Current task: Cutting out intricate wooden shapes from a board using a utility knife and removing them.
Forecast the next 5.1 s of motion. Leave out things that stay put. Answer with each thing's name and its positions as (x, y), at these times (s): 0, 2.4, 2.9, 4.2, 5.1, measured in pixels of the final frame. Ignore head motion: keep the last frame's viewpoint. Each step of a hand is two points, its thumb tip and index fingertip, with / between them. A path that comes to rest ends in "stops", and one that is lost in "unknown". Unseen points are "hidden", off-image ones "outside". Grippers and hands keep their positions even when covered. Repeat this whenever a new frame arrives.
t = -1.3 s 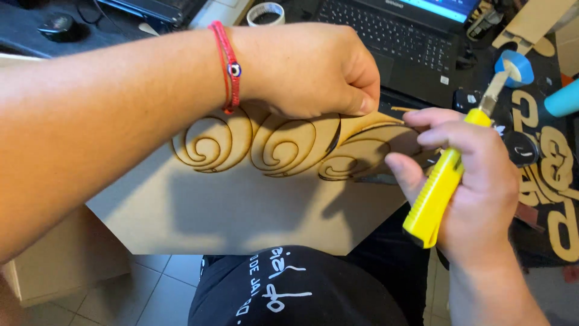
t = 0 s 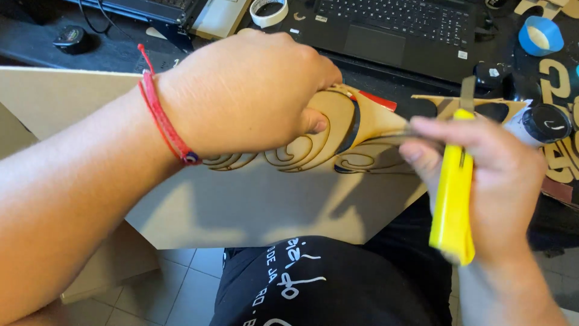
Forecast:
yellow utility knife: (455, 181) hidden (524, 260) (563, 304) outside
large laser-cut wooden board: (244, 177) (280, 131) (287, 121) (343, 130) (343, 130)
oval wooden spiral cutout: (385, 156) (542, 251) (444, 218) (529, 230) (527, 233)
triangular wooden scrap: (375, 122) outside (462, 185) (441, 184) (446, 152)
left hand: (316, 122)/(306, 99) (337, 69)/(306, 49) (350, 61)/(353, 24) (447, 189)/(441, 190) (457, 212)/(488, 193)
right hand: (401, 148)/(417, 128) outside (481, 222)/(505, 208) (554, 279)/(548, 268) (577, 249)/outside

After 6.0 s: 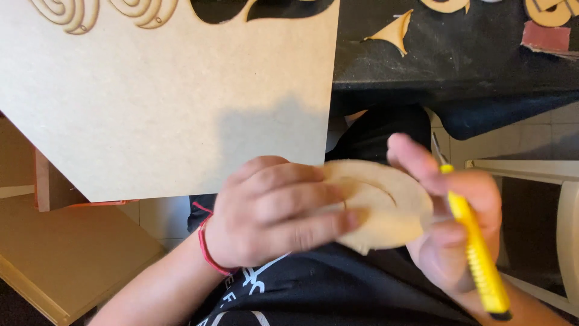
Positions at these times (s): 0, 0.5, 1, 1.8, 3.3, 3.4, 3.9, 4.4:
yellow utility knife: (472, 237) (456, 239) (476, 222) (454, 230) (421, 223) (422, 221) (412, 227) (407, 235)
oval wooden spiral cutout: (371, 204) (349, 200) (343, 197) (320, 200) (348, 186) (350, 187) (340, 191) (335, 206)
left hand: (332, 219)/(353, 214) (309, 233)/(317, 158) (317, 218)/(332, 201) (318, 207)/(335, 191) (318, 200)/(308, 190) (324, 205)/(317, 198) (322, 203)/(338, 198) (319, 199)/(321, 199)
right hand: (443, 228)/(409, 165) (391, 211)/(401, 183) (403, 194)/(425, 174) (397, 212)/(402, 190) (363, 210)/(369, 176) (361, 202)/(365, 176) (359, 204)/(359, 182) (356, 215)/(354, 200)

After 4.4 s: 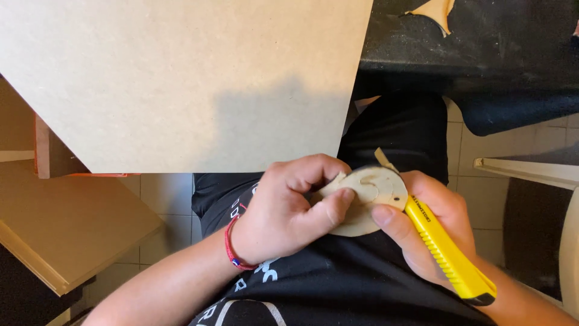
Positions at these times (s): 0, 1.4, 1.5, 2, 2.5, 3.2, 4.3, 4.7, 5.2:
yellow utility knife: (437, 237) (432, 251) (430, 250) (449, 239) (454, 241) (451, 241) (461, 248) (477, 240) (494, 239)
oval wooden spiral cutout: (360, 200) (355, 208) (354, 209) (357, 209) (358, 209) (361, 203) (366, 218) (369, 220) (383, 215)
left hand: (347, 192)/(347, 192) (352, 205)/(363, 184) (353, 205)/(364, 183) (356, 198)/(359, 190) (356, 201)/(364, 189) (349, 205)/(355, 164) (335, 221)/(347, 221) (339, 232)/(341, 230) (339, 236)/(358, 210)
right hand: (381, 212)/(378, 195) (366, 217)/(374, 218) (366, 219)/(372, 213) (385, 208)/(375, 198) (386, 203)/(378, 204) (391, 208)/(394, 178) (405, 227)/(413, 183) (417, 221)/(413, 176) (429, 227)/(437, 184)

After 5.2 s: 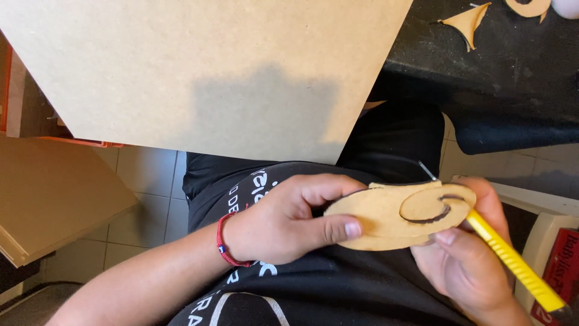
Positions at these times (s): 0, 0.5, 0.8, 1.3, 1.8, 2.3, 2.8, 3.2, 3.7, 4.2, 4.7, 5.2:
yellow utility knife: (502, 249) (500, 259) (475, 261) (480, 260) (501, 231) (486, 287) (500, 264) (496, 271) (486, 261) (484, 275) (475, 285) (466, 288)
oval wooden spiral cutout: (398, 216) (370, 229) (373, 238) (370, 241) (347, 253) (364, 243) (366, 240) (368, 245) (365, 242) (362, 243) (362, 246) (356, 247)
left hand: (359, 231)/(376, 207) (360, 216)/(373, 201) (326, 239)/(380, 199) (344, 251)/(384, 200) (319, 252)/(384, 211) (356, 230)/(389, 196) (350, 241)/(416, 198) (349, 248)/(416, 204) (347, 243)/(411, 203) (345, 242)/(401, 199) (344, 248)/(400, 203) (338, 251)/(390, 208)
right hand: (439, 232)/(451, 191) (455, 269)/(423, 217) (411, 230)/(408, 217) (416, 228)/(411, 214) (527, 264)/(474, 203) (436, 281)/(423, 258) (442, 260)/(425, 239) (429, 265)/(413, 243) (425, 258)/(408, 237) (419, 264)/(404, 239) (409, 260)/(403, 242) (411, 270)/(403, 243)

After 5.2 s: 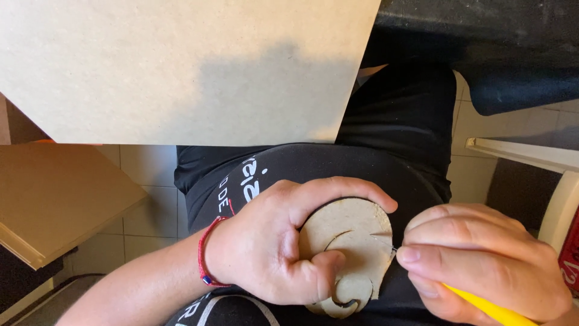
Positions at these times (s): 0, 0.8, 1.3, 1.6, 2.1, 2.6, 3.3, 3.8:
yellow utility knife: (479, 304) (473, 306) (489, 266) (484, 263) (490, 290) (478, 297) (488, 269) (488, 264)
right hand: (412, 279)/(402, 248) (412, 285)/(412, 257) (416, 267)/(396, 245) (407, 261)/(385, 241) (397, 256)/(389, 242) (409, 269)/(402, 244) (408, 263)/(385, 241) (408, 258)/(390, 238)

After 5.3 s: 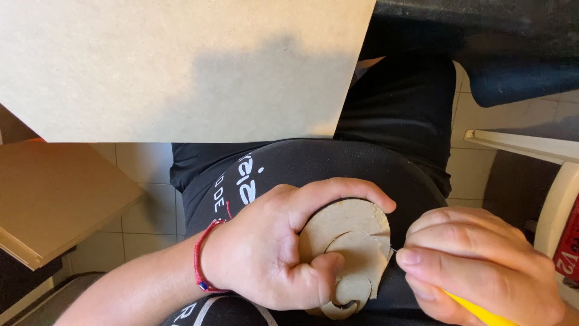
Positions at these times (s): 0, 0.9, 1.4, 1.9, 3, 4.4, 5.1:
yellow utility knife: (472, 308) (460, 312) (455, 313) (451, 314) (451, 313) (541, 249) outside
oval wooden spiral cutout: (345, 256) (341, 255) (339, 256) (336, 257) (336, 256) (389, 206) (447, 202)
left hand: (327, 260)/(385, 204) (326, 260)/(382, 203) (325, 262)/(380, 203) (320, 262)/(374, 200) (322, 262)/(373, 202) (347, 225)/(339, 163) (377, 246)/(382, 264)
right hand: (409, 272)/(404, 250) (410, 278)/(406, 256) (405, 270)/(410, 259) (404, 276)/(406, 258) (406, 279)/(402, 263) (448, 226)/(492, 182) outside/(575, 186)

